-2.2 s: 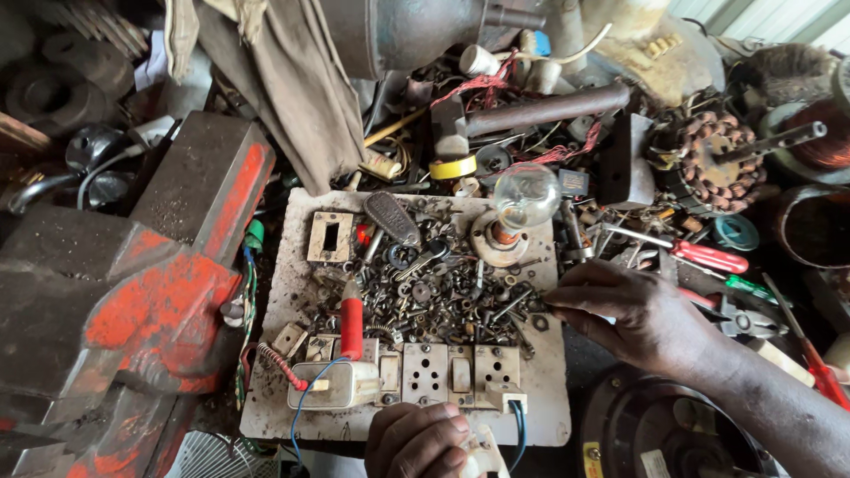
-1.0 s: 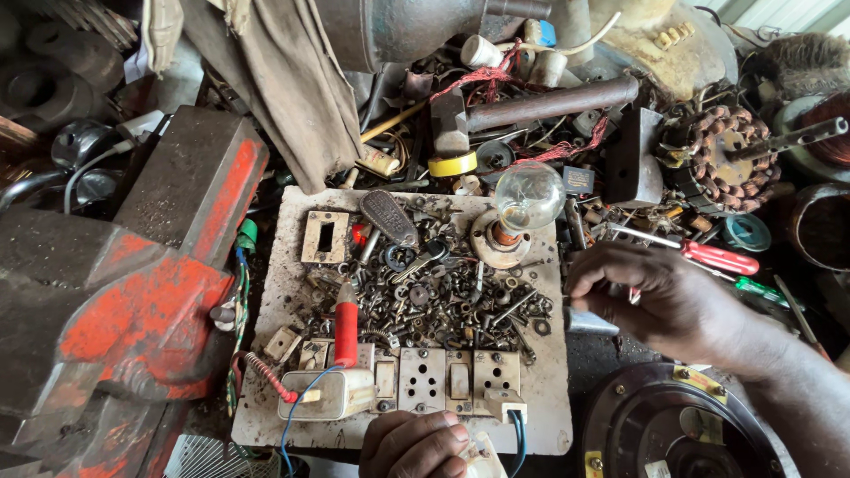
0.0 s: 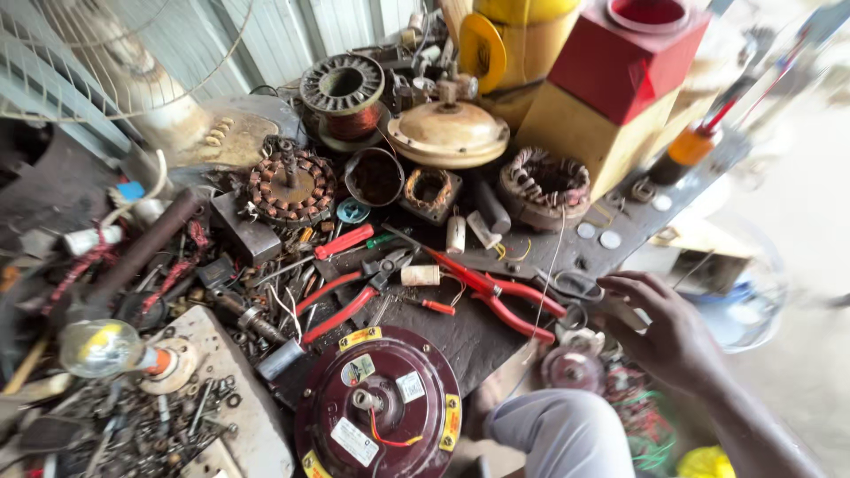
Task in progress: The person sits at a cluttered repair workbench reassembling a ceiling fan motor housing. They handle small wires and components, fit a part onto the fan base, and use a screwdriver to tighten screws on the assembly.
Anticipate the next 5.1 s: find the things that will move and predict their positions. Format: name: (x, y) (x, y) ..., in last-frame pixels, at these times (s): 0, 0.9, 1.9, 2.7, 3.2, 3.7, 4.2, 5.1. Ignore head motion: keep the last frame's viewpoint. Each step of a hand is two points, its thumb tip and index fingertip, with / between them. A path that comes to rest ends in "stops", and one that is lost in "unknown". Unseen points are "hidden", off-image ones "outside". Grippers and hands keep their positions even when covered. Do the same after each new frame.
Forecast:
white plastic capacitor holder: hidden hidden (354, 363) (430, 393) (447, 344) (416, 379) (394, 400) (398, 371)
left hand: (250, 458)/(245, 432) (481, 299)/(486, 297) (366, 377)/(347, 330) (453, 434)/(413, 367) (387, 382)/(367, 380) (373, 398)/(372, 368) (349, 444)/(333, 432) (390, 420)/(367, 405)
right hand: (601, 320)/(600, 282) (571, 339)/(577, 317) (525, 292)/(523, 276) (464, 368)/(456, 351) (478, 345)/(472, 328) (453, 376)/(442, 358) (425, 366)/(414, 359) (431, 334)/(416, 316)

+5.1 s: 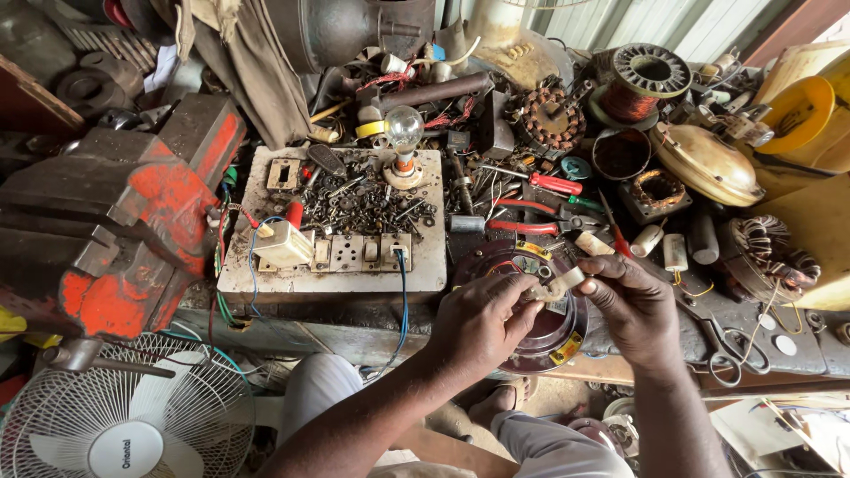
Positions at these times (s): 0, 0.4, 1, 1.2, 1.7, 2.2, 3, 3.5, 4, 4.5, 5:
white plastic capacitor holder: (554, 285) (554, 273) (548, 266) (546, 262) (554, 266) (557, 269) (555, 274) (550, 275) (520, 278) (510, 279) (504, 266)
left hand: (539, 305)/(532, 283) (543, 296)/(535, 275) (533, 290)/(527, 266) (529, 283)/(522, 260) (537, 292)/(532, 272) (538, 294)/(532, 272) (545, 299)/(538, 263) (528, 299)/(529, 269) (510, 292)/(509, 265) (508, 286)/(501, 262) (492, 276)/(490, 256)
right hand: (586, 286)/(585, 265) (580, 271)/(581, 255) (580, 265)/(586, 254) (605, 286)/(603, 271) (595, 316)/(596, 305) (573, 283)/(587, 247) (572, 272)/(571, 254) (559, 282)/(563, 256) (541, 281)/(547, 256) (534, 263)/(538, 235) (524, 247)/(525, 243)

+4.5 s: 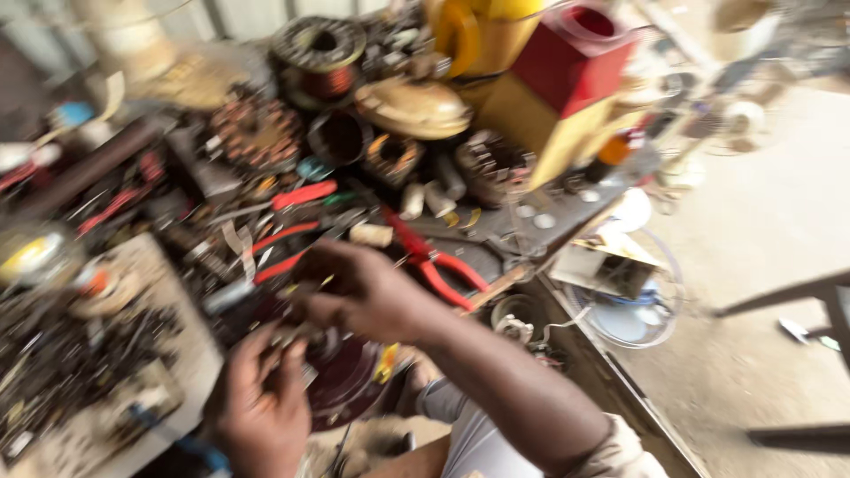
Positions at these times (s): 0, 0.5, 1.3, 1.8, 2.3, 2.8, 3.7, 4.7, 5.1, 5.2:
white plastic capacitor holder: (295, 332) (289, 317) (294, 299) (316, 292) (315, 300) (302, 305) (307, 312) (308, 319) stops
left hand: (298, 339)/(275, 322) (285, 332)/(272, 312) (283, 319)/(274, 291) (306, 315)/(297, 287) (305, 315)/(292, 283) (311, 327)/(282, 283) (301, 328)/(299, 302) (307, 339)/(294, 317) (307, 339)/(292, 311) (306, 337)/(293, 310)
right hand: (306, 303)/(297, 269) (288, 293)/(294, 281) (309, 291)/(292, 286) (340, 294)/(317, 286) (336, 317)/(311, 287) (324, 320)/(299, 288) (327, 326)/(304, 297) (325, 327)/(293, 300) stops

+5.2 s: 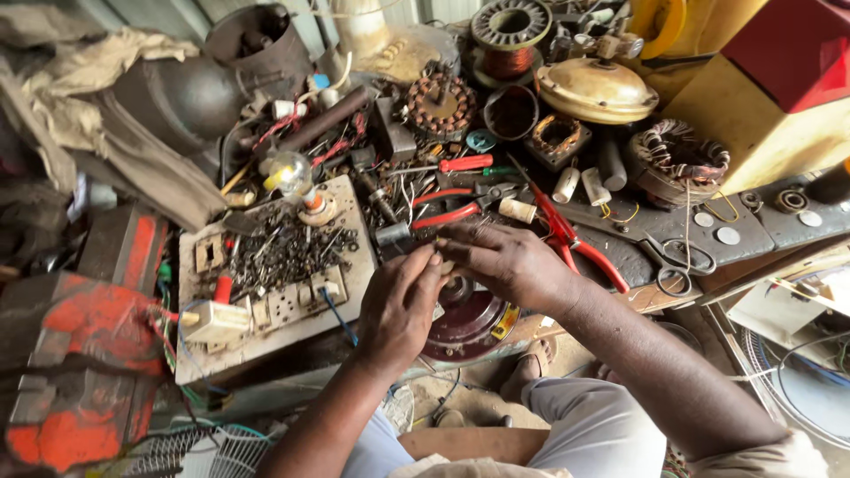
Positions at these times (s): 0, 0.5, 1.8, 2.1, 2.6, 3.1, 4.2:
white plastic capacitor holder: (445, 266) (467, 247) (456, 243) (459, 247) (466, 246) (454, 255) (450, 262)
small hammer with dark grey handle: (611, 163) (611, 163) (639, 73) (683, 21) (630, 217) (519, 245) (515, 253)
left hand: (442, 282)/(438, 254) (455, 277)/(449, 248) (452, 271)/(441, 244) (459, 274)/(446, 247) (455, 267)/(443, 242) (450, 270)/(436, 247) (457, 277)/(442, 259)
right hand: (459, 280)/(440, 248) (506, 245)/(514, 184) outside (758, 3)/outside (650, 294)/(652, 247) (570, 310)/(557, 232) (562, 312)/(541, 236)

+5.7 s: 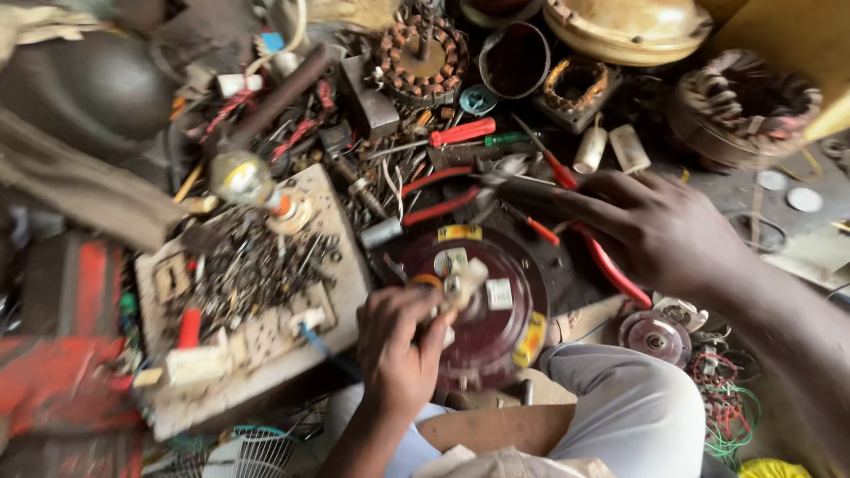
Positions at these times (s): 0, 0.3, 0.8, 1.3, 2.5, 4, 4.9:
white plastic capacitor holder: (465, 281) (476, 302) (475, 288) (460, 282) (440, 286) (450, 280) (458, 284)
small hammer with dark grey handle: (538, 197) (502, 156) stops
left hand: (451, 315)/(434, 301) (455, 323)/(440, 302) (450, 317)/(437, 298) (439, 302)/(419, 272) (430, 283)/(415, 268) (432, 303)/(429, 264) (445, 306)/(441, 265)
right hand: (591, 243)/(559, 192) (522, 198)/(474, 150) (517, 289)/(509, 245) (472, 284)/(464, 260) (453, 290)/(442, 267) (595, 231)/(588, 211) (505, 330)/(495, 310)

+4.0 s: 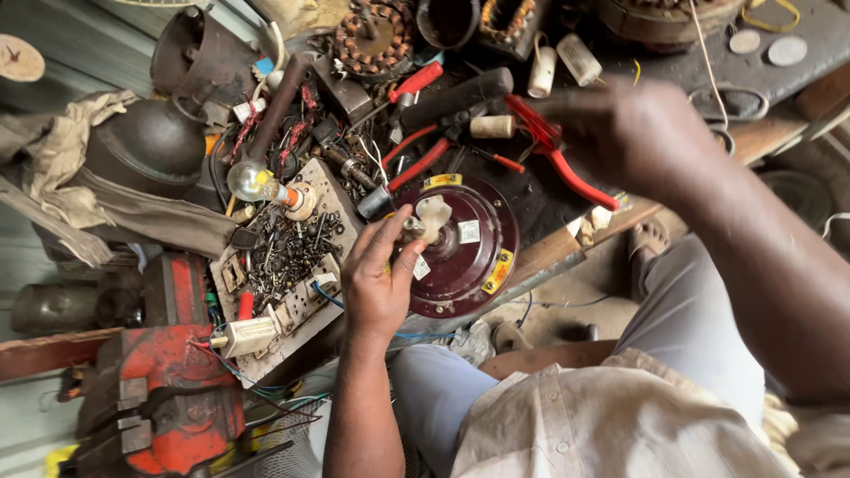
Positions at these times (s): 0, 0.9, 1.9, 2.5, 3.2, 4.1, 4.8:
right hand: (562, 141)/(551, 123) (485, 250)/(468, 234) (452, 246)/(458, 215) (452, 245)/(457, 217) (455, 245)/(450, 231) stops

